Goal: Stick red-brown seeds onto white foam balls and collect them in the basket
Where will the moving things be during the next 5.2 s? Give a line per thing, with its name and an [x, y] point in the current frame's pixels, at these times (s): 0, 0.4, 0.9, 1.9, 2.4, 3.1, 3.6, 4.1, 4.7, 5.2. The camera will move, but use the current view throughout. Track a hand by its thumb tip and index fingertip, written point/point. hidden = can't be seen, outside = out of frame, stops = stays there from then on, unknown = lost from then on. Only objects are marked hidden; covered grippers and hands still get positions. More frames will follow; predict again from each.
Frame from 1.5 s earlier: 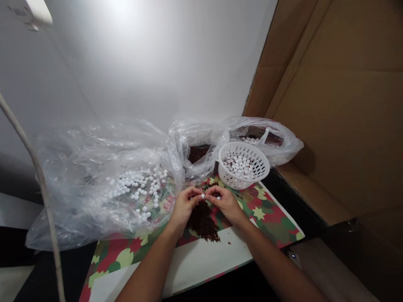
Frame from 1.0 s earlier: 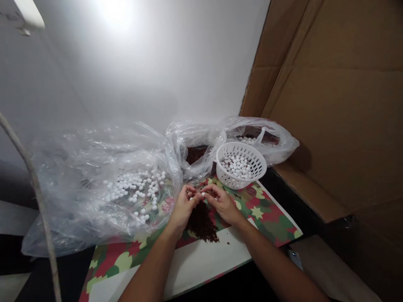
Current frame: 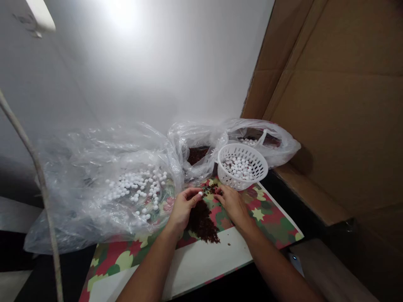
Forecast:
white foam ball: hidden hidden [219, 197] [216, 200] [212, 200] hidden hidden hidden hidden hidden
left hand: [203, 194]/[202, 191] [201, 193]/[202, 189] [203, 195]/[201, 193] [204, 199]/[205, 198] [204, 196]/[198, 191] [160, 198]/[161, 193] [153, 189]/[153, 187] [202, 192]/[202, 191] [202, 195]/[199, 195] [204, 195]/[200, 197]
right hand: [216, 194]/[217, 194] [216, 194]/[215, 193] [208, 198]/[208, 199] [206, 200]/[208, 203] [204, 202]/[201, 194] [215, 190]/[214, 191] [211, 192]/[210, 192] [207, 193]/[207, 193] [205, 196]/[206, 198] [206, 195]/[206, 192]

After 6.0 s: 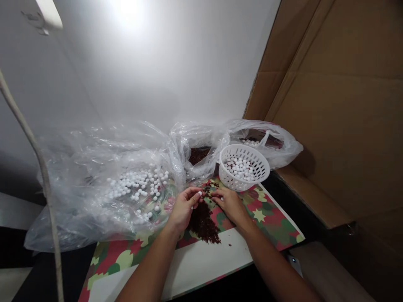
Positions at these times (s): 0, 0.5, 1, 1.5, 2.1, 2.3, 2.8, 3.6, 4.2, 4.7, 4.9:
white foam ball: hidden hidden hidden hidden [202, 192] [202, 192] [203, 193] [204, 195] [206, 196] [210, 197] hidden
white foam ball: hidden hidden hidden hidden hidden hidden hidden hidden hidden [199, 209] [197, 199]
left hand: [202, 193]/[202, 191] [204, 195]/[205, 194] [205, 196]/[206, 195] [206, 196]/[207, 195] [202, 191]/[201, 193] [202, 192]/[200, 193] [226, 164]/[227, 154] [205, 195]/[204, 194] [208, 197]/[206, 196] [205, 196]/[203, 195] [202, 200]/[197, 189]
right hand: [213, 197]/[210, 196] [209, 196]/[208, 197] [208, 198]/[208, 200] [211, 194]/[212, 194] [216, 202]/[216, 204] [215, 194]/[216, 196] [216, 193]/[216, 195] [209, 198]/[210, 199] [209, 198]/[211, 200] [211, 199]/[208, 194] [220, 188]/[219, 192]

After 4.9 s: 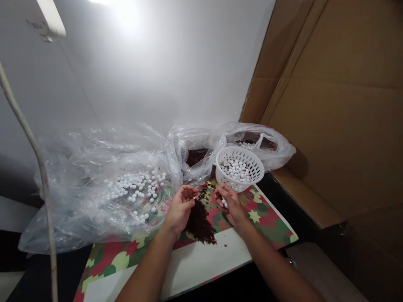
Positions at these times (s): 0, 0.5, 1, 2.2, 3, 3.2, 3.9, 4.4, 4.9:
white foam ball: [194, 200] [195, 195] hidden [203, 200] hidden hidden hidden hidden hidden
left hand: [199, 201]/[194, 190] [195, 192]/[197, 192] [200, 196]/[198, 192] [204, 201]/[201, 199] [193, 189]/[190, 189] [168, 183]/[167, 181] [139, 188]/[142, 181] [142, 179]/[135, 176] [125, 175]/[127, 176]
right hand: [216, 190]/[215, 193] [208, 199]/[205, 198] [208, 198]/[207, 199] [205, 201]/[208, 204] [235, 163]/[232, 158] [235, 160]/[231, 153] [215, 198]/[213, 198] [215, 208]/[212, 208] [235, 162]/[234, 161]

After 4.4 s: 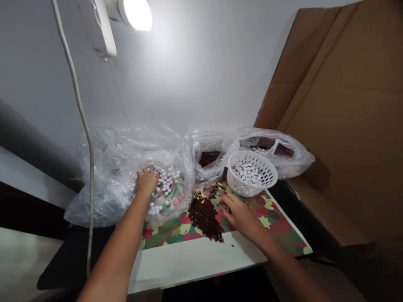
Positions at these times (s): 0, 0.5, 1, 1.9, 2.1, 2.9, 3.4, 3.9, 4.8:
handful of white foam balls: hidden hidden [188, 181] [204, 191] [205, 192] [206, 192] [206, 193] stops
left hand: [159, 173]/[153, 169] [146, 168]/[146, 169] [185, 175]/[187, 172] [208, 186]/[210, 187] [210, 187]/[211, 189] [211, 187]/[212, 191] [212, 188]/[211, 191] [212, 188]/[212, 191] [209, 186]/[211, 189]
right hand: [225, 206]/[222, 205] [248, 164]/[246, 162] [223, 195]/[221, 197] [216, 190]/[216, 192] [215, 191]/[216, 193] [217, 191]/[217, 193] [216, 193]/[216, 195] [216, 192]/[216, 188] [218, 195]/[217, 196]

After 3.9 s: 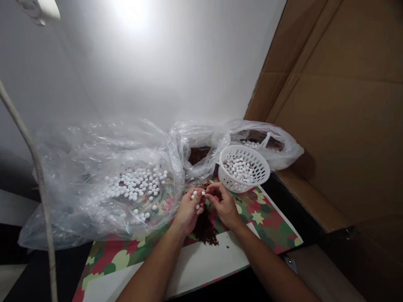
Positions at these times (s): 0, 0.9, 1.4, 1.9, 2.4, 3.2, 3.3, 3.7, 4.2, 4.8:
right hand: [208, 195]/[207, 191] [210, 196]/[209, 197] [209, 193]/[208, 193] [209, 196]/[204, 194] [206, 196]/[206, 193] [211, 194]/[210, 196] [210, 195]/[209, 197] [208, 196]/[210, 199] [209, 197]/[204, 190] [210, 194]/[208, 193]

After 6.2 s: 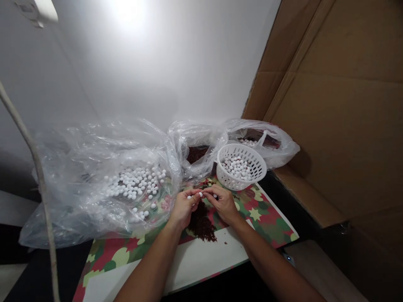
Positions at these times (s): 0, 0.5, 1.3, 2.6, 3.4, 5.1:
left hand: [203, 194]/[202, 192] [191, 183]/[195, 189] [198, 188]/[199, 187] [203, 192]/[200, 195] [197, 187]/[198, 190] [186, 181]/[187, 195]

